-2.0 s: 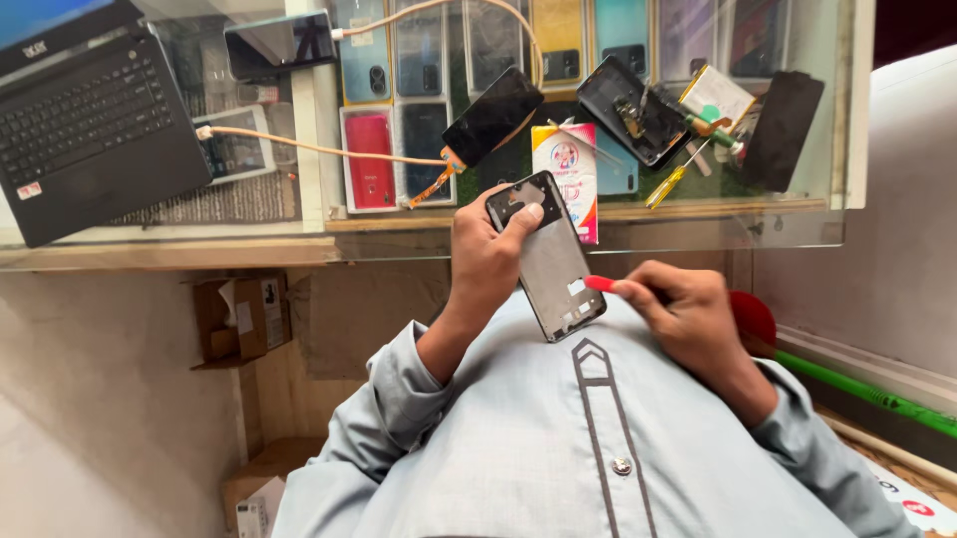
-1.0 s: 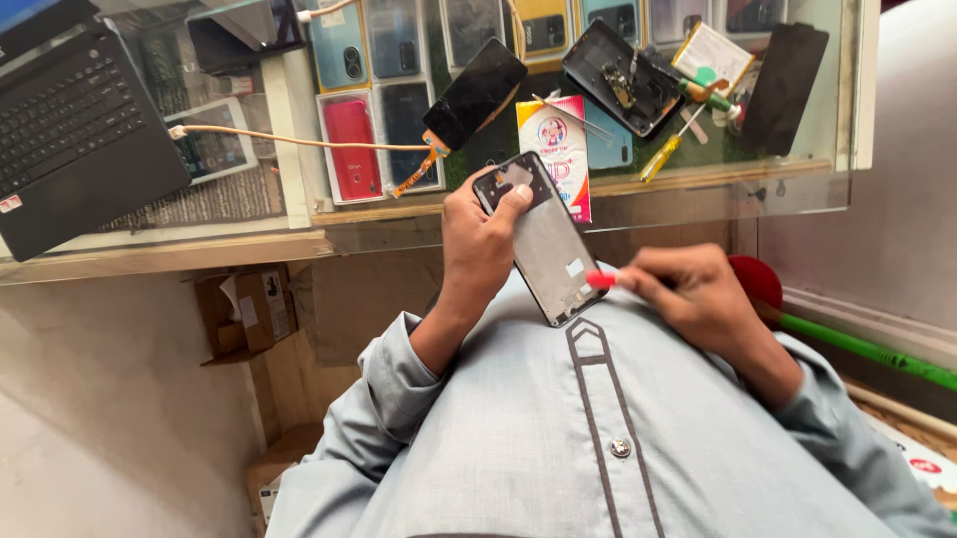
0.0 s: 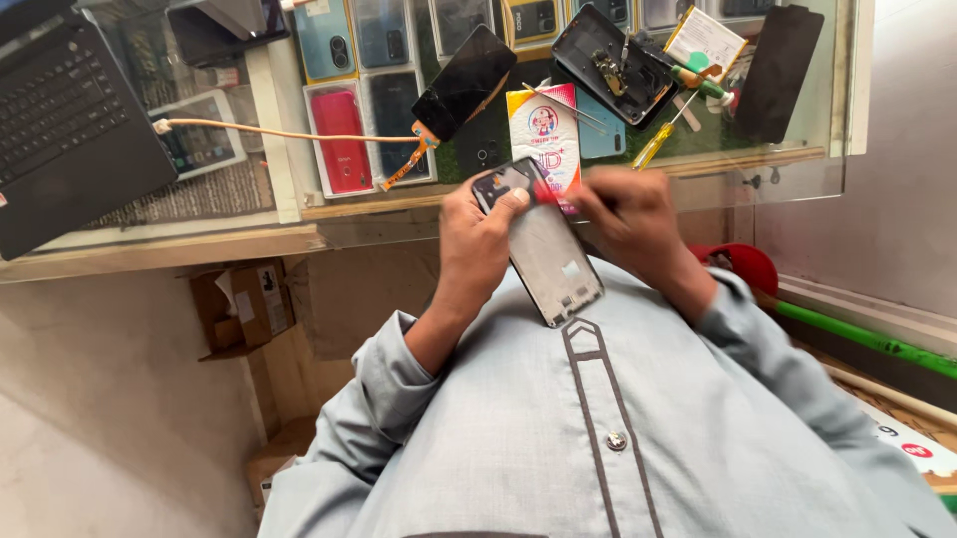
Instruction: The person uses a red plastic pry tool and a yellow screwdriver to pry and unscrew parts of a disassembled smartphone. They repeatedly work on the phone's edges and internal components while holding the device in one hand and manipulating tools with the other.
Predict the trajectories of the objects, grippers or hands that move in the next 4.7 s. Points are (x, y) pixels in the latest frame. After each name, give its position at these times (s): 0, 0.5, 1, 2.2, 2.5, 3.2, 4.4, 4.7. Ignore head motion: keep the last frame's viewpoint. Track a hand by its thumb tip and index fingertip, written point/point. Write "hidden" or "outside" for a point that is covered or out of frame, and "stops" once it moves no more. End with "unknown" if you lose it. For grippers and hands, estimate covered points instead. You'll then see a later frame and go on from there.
disassembled smartphone frame: (538, 242) (531, 240) (523, 234) (516, 254) stops
red plastic tool: (568, 197) (613, 181) (583, 229) (581, 251) (600, 217) (575, 239) (582, 233) (580, 252)
left hand: (519, 193)/(524, 189) (508, 192)/(512, 193) (500, 185)/(502, 186) (492, 209)/(495, 209) stops
right hand: (568, 196)/(575, 207) (611, 190)/(606, 203) (571, 234)/(567, 248) (571, 259)/(585, 271) (583, 226)/(571, 249) (562, 240)/(556, 237) (569, 266)/(562, 257) (571, 258)/(567, 257)

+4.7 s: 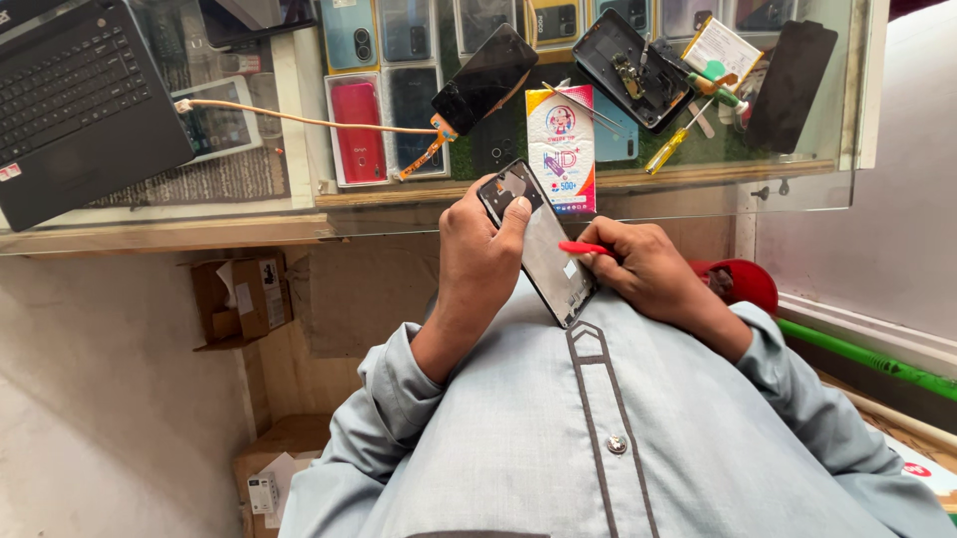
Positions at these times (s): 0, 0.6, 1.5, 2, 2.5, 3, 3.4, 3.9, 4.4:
disassembled smartphone frame: (540, 244) (546, 239) (554, 238) (554, 239) (549, 211) (549, 223) (539, 222) (545, 220) (549, 212)
red plastic tool: (597, 250) (610, 236) (628, 230) (603, 229) (642, 178) (582, 200) (586, 242) (583, 207) (612, 120)
left hand: (522, 198)/(521, 203) (525, 191)/(524, 188) (536, 182)/(534, 184) (536, 182)/(537, 182) (527, 152)/(527, 146) (533, 172)/(536, 175) (521, 176)/(523, 180) (528, 171)/(529, 176) (531, 163)/(532, 164)
right hand: (587, 255)/(583, 254) (585, 251)/(579, 240) (590, 227)/(589, 233) (590, 237)/(582, 231) (626, 188)/(614, 190) (583, 200)/(599, 220) (594, 243)/(605, 255) (584, 208)/(590, 218) (613, 137)/(613, 156)

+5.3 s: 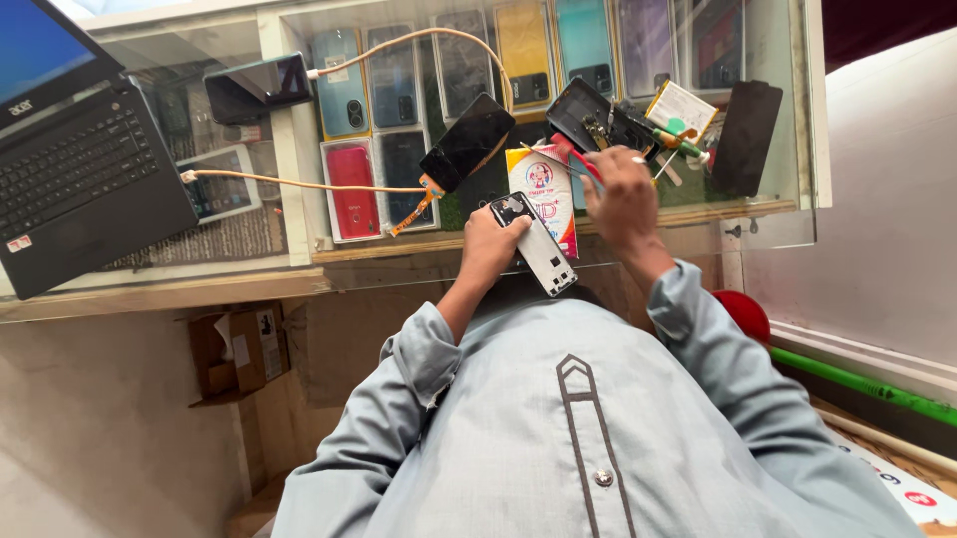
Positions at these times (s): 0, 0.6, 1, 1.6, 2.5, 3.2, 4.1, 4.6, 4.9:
disassembled smartphone frame: (534, 244) (531, 233) (532, 234) (533, 235) (530, 221) stops
red plastic tool: (586, 166) (597, 188) stops
yellow screwdriver: (648, 186) (649, 184) (664, 183) (653, 237) (590, 283) (583, 294) (587, 298) (584, 290) (580, 283)
left hand: (526, 219)/(523, 216) (525, 204)/(516, 203) (524, 208)/(517, 206) (526, 206)/(516, 205) (518, 192)/(515, 193) (517, 191)/(511, 192) stops
right hand: (587, 176)/(593, 160) (642, 179)/(658, 179) (665, 173)/(682, 167) (667, 217)/(655, 204) (580, 275)/(579, 262) (573, 288)/(567, 269) (576, 290)/(564, 273) (572, 283)/(560, 268) (566, 277)/(559, 262)

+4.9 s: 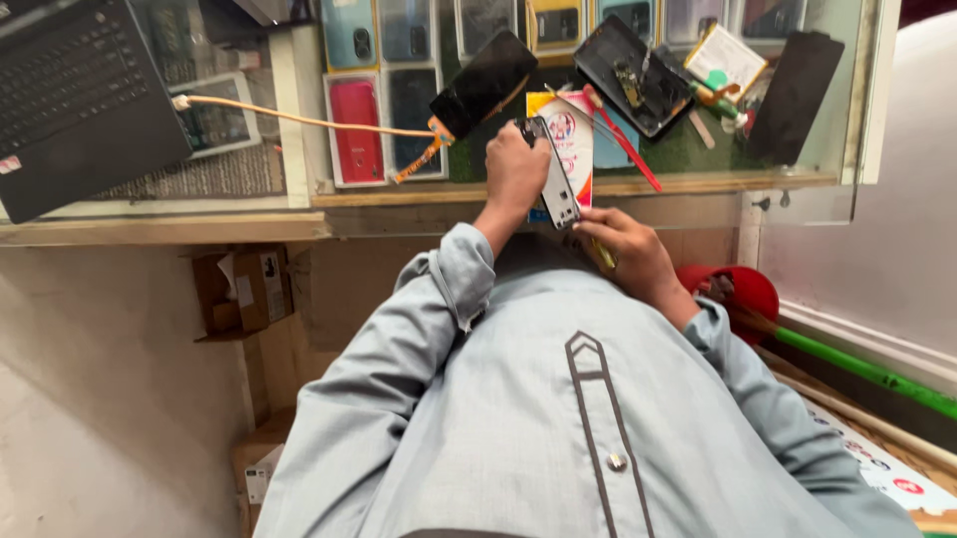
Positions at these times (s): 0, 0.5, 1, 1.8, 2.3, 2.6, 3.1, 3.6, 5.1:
yellow screwdriver: (595, 245) (589, 220) (591, 227) (585, 205) (591, 212) (591, 210) (579, 181) (587, 188) (632, 137)
right hand: (582, 237)/(577, 220) (580, 227)/(575, 208) (578, 220)/(570, 202) (579, 210)/(573, 193) (572, 199)/(570, 185) (576, 202)/(570, 182) (572, 184)/(570, 163) (574, 177)/(570, 156) (620, 134)/(637, 105)

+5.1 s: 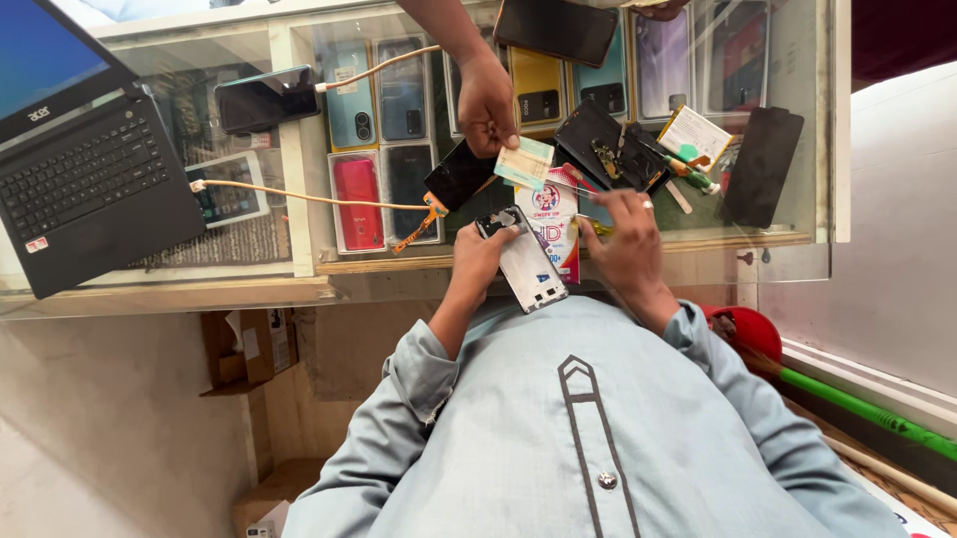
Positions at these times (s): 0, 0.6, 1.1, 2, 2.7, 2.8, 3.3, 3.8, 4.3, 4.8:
disassembled smartphone frame: (523, 260) (506, 268) (558, 259) (624, 272) (550, 263) (541, 261) (544, 241) (532, 250) (510, 283) (563, 280)
folded banknote: hidden (554, 171) (718, 344) hidden hidden hidden hidden hidden hidden hidden
left hand: (515, 231)/(516, 225) (495, 239)/(496, 234) (558, 229)/(558, 227) (644, 241)/(643, 238) (548, 231)/(550, 225) (537, 224)/(536, 215) (530, 215)/(531, 210) (518, 214)/(520, 205) (494, 242)/(497, 214) (546, 242)/(546, 227)
right hand: (581, 222)/(593, 198) (557, 171)/(563, 157) (679, 286)/(688, 281) unknown

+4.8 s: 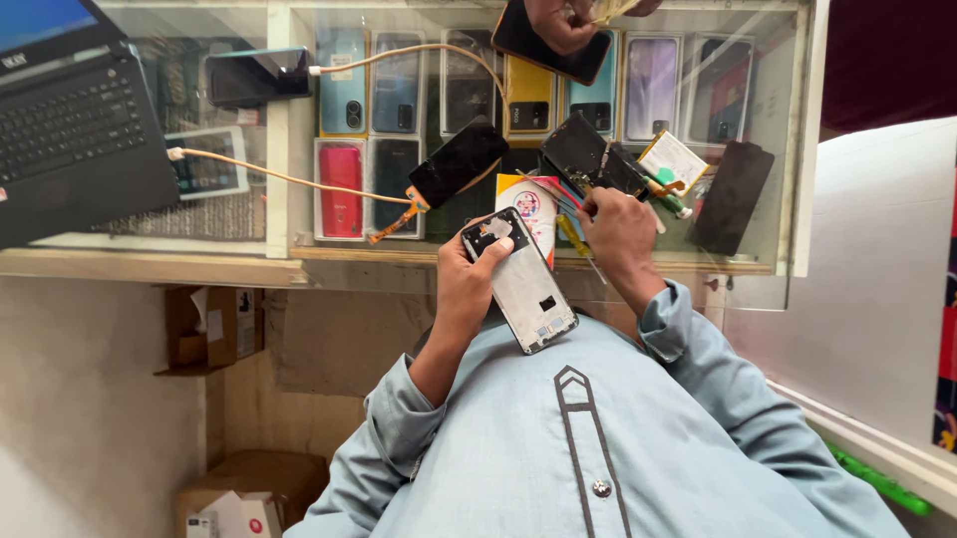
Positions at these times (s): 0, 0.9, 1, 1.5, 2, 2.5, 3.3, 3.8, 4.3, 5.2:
disassembled smartphone frame: (520, 281) (489, 232) (474, 232) (446, 199) (451, 200) (462, 211) (465, 210) (467, 214) (467, 251) (500, 268)
red plastic tool: (576, 205) (509, 169) (495, 184) (485, 183) (494, 162) (513, 199) (524, 220) (591, 229) (607, 238) (607, 238)
yellow screwdriver: (573, 236) (573, 236) (573, 236) (573, 236) (573, 236) (573, 236) (573, 236) (573, 236) (554, 227) (578, 260)
left hand: (507, 242)/(509, 228) (479, 187)/(479, 169) (467, 185)/(468, 167) (438, 155)/(444, 136) (447, 155)/(452, 139) (457, 168)/(463, 151) (458, 167)/(467, 162) (458, 174)/(467, 177) (467, 216)/(478, 221) (512, 242)/(517, 250)
right hand: (577, 212)/(587, 211) (507, 164)/(511, 179) (497, 180)/(504, 191) (482, 175)/(494, 194) (483, 152)/(492, 176) (502, 192)/(510, 209) (521, 198)/(525, 215) (571, 215)/(574, 207) (546, 227)/(553, 222) (561, 246)/(559, 243)

